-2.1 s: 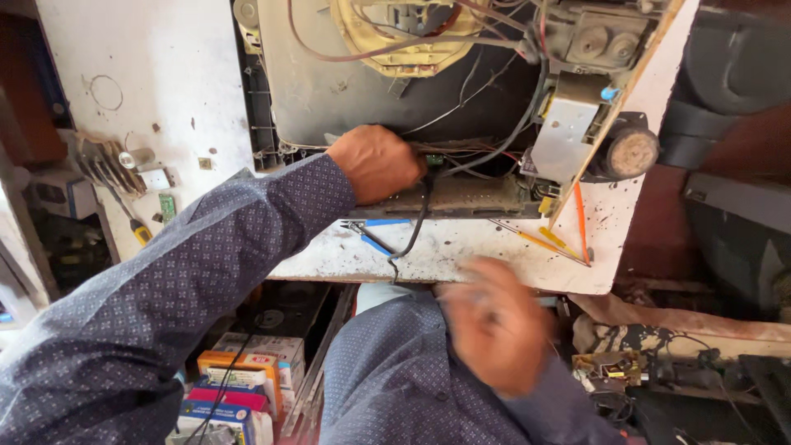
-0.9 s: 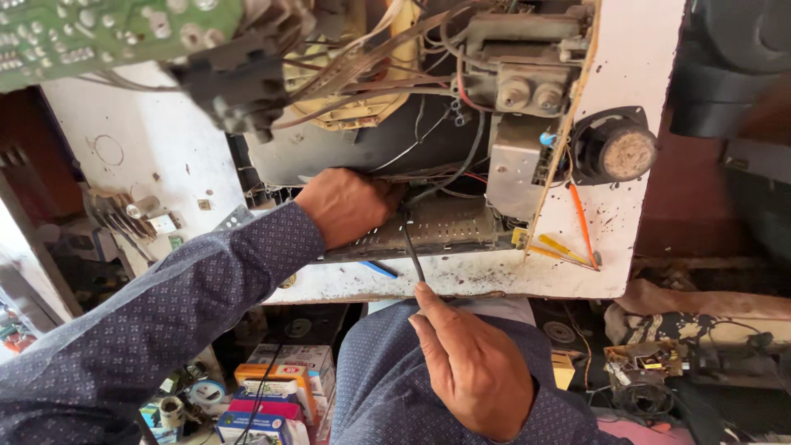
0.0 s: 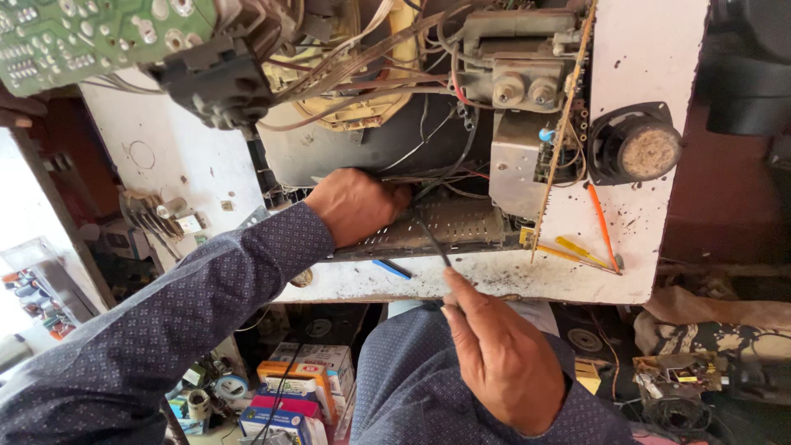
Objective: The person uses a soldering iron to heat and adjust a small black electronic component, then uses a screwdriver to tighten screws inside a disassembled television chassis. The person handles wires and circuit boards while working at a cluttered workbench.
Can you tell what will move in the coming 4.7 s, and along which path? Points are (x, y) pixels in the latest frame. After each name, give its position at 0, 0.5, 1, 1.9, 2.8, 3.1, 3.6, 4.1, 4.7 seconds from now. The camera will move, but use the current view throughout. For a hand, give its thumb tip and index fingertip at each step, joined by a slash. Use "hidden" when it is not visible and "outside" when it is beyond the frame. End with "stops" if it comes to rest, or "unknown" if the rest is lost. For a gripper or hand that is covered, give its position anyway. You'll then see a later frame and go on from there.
black power cord: (436, 245) (421, 249) (453, 279) (451, 254) (455, 261) (452, 261) (449, 258) stops
left hand: (386, 202)/(391, 191) (384, 203)/(385, 195) (391, 210)/(387, 210) (299, 241)/(313, 235) (355, 233)/(376, 198) (355, 236)/(383, 200) (356, 238)/(376, 199) (358, 246)/(380, 215) (350, 252)/(363, 243)
right hand: (447, 315)/(453, 270) (453, 310)/(452, 282) (410, 227)/(429, 220) (397, 211)/(404, 217) (408, 210)/(404, 212) (403, 210)/(401, 212) (404, 207)/(400, 207) (403, 213)/(403, 214) (400, 219)/(397, 216)

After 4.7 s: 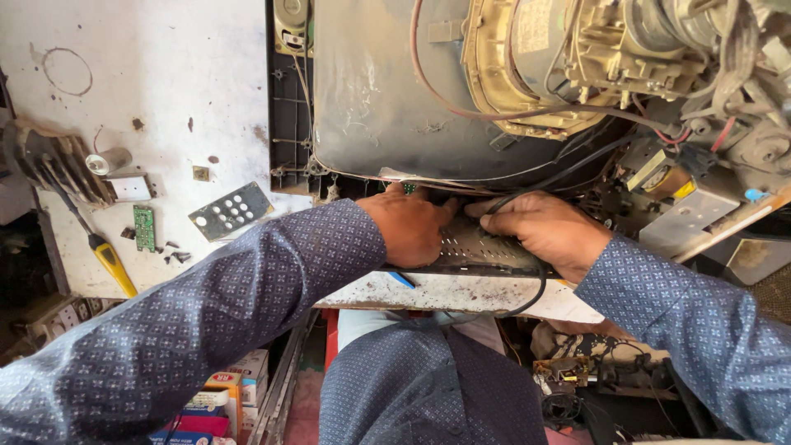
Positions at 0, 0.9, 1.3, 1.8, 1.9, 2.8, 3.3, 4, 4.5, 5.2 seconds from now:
black power cord: (543, 269) (540, 272) (541, 274) (539, 273) (540, 273) (537, 270) (535, 266) (512, 242) stops
left hand: (420, 256)/(420, 245) (436, 244)/(447, 211) (437, 242)/(453, 201) (436, 240)/(450, 200) (436, 240)/(449, 199) (428, 239)/(452, 195) (431, 232)/(441, 212) (398, 328)/(425, 298) (376, 323)/(394, 292) (366, 333)/(387, 298)
right hand: (483, 226)/(467, 221) (482, 225)/(476, 236) (483, 227)/(481, 242) (483, 228)/(480, 235) (485, 228)/(480, 235) (486, 229)/(484, 237) (482, 218)/(477, 226) (520, 269)/(525, 252) (739, 396)/(749, 373) (698, 357)/(720, 338)

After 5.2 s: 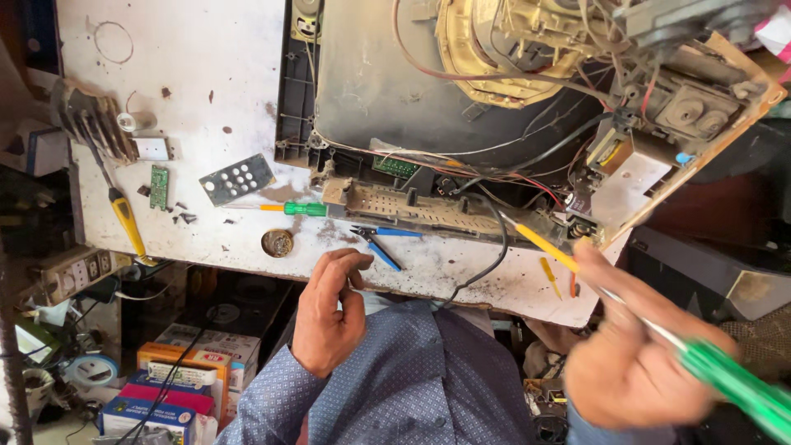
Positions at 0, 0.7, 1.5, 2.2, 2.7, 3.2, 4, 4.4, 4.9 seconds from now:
long green-handled screwdriver with yellow sleeve: (643, 321) (578, 256) (591, 260) (673, 365) outside (507, 316) (497, 271) stops
left hand: (345, 292)/(366, 258) (337, 300)/(366, 265) (342, 300)/(370, 265) (405, 272)/(418, 250) (444, 313)/(456, 310) (410, 265)/(419, 247) (325, 265)/(320, 252) (398, 216)/(415, 185) (404, 206)/(392, 208)
right hand: (619, 281)/(641, 268) (539, 223)/(554, 227) (549, 225)/(564, 230) (664, 331)/(658, 322) outside (512, 322)/(513, 310) (503, 286)/(503, 275) (515, 260)/(522, 237) (454, 195)/(458, 199)

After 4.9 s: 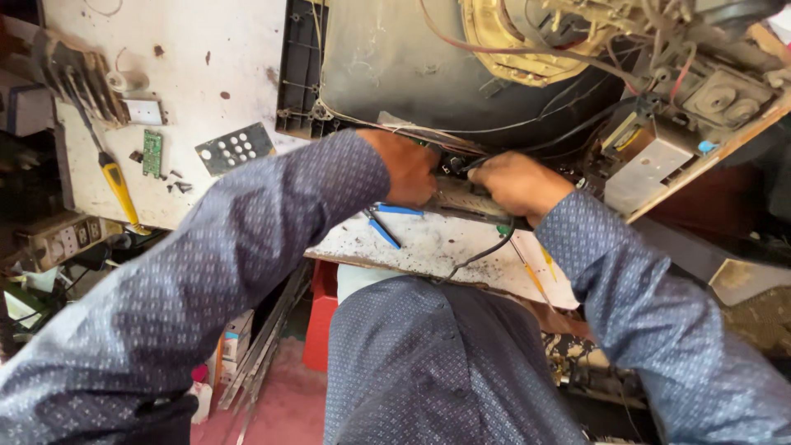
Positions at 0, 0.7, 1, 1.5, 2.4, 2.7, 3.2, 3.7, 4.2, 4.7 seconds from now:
left hand: (427, 188)/(412, 188) (416, 181)/(447, 169) (414, 180)/(455, 167) (411, 181)/(457, 159) (406, 182)/(451, 169) (405, 180)/(459, 166) (413, 187)/(455, 159) (411, 181)/(463, 168) (413, 183)/(448, 174) (394, 277)/(419, 275)
right hand: (473, 177)/(475, 181) (473, 178)/(468, 184) (463, 183)/(463, 192) (458, 177)/(456, 183) (481, 180)/(475, 177) (476, 186)/(472, 181) (472, 188)/(461, 176) (466, 174)/(459, 174) (461, 162)/(458, 171) (455, 176)/(453, 185)

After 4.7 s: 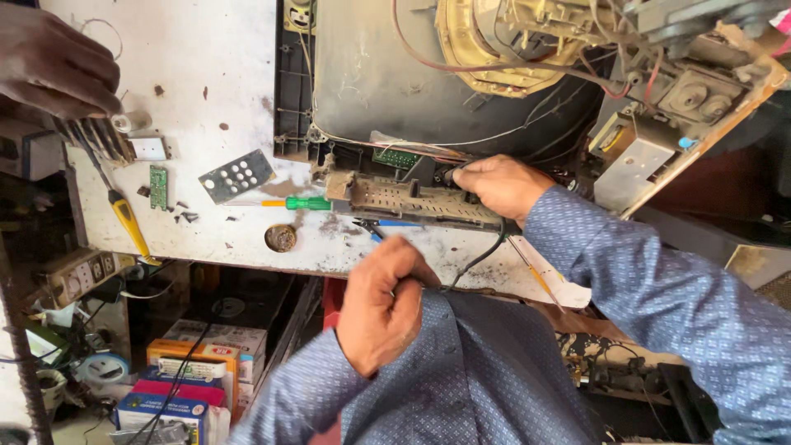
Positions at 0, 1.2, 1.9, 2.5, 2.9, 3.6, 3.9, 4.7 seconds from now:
black power cord: (503, 230) (497, 216) (499, 218) (498, 219) (496, 216) (495, 217) (493, 219) (490, 221)
left hand: (403, 279)/(427, 275) (436, 182)/(437, 176) (438, 187)/(452, 165) (430, 185)/(443, 169) (432, 189)/(440, 179) (443, 161)/(440, 167) stops
right hand: (455, 175)/(454, 184) (467, 172)/(470, 180) (469, 176)/(467, 178) (468, 173)/(465, 173) (465, 171)/(460, 170) (465, 173)/(457, 172) (468, 174)/(465, 178) (461, 174)/(452, 171)

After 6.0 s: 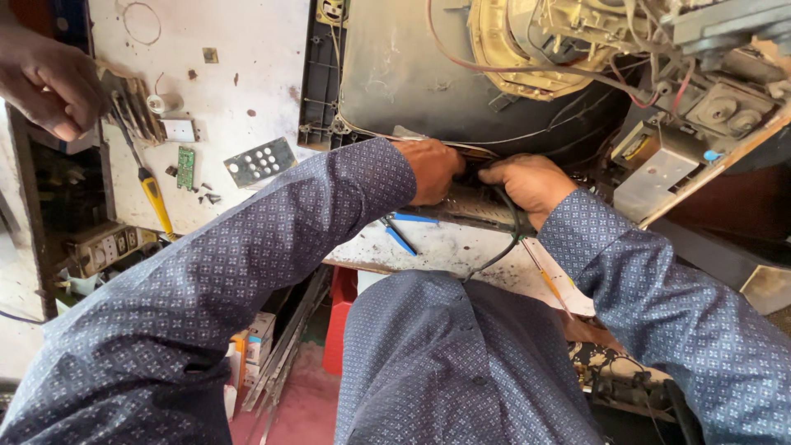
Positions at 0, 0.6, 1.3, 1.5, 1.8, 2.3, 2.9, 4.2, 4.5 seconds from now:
long green-handled screwdriver with yellow sleeve: (533, 257) (533, 257) (533, 257) (533, 257) (534, 256) (631, 341) (624, 377) (600, 418) (592, 425)
left hand: (437, 181)/(449, 179) (438, 173)/(451, 177) (446, 180)/(447, 174) (444, 181)/(447, 174) (446, 180)/(449, 173) (333, 274)/(341, 247) (342, 242)/(331, 235) (391, 259)/(393, 255) (426, 261)/(436, 253)
right hand: (481, 174)/(476, 176) (478, 170)/(480, 178) (580, 309)/(578, 302) (539, 277)/(551, 257) (528, 263)/(537, 251) (616, 341)/(616, 334) (672, 363)/(655, 349) (627, 363)/(651, 362) (646, 369)/(673, 370)

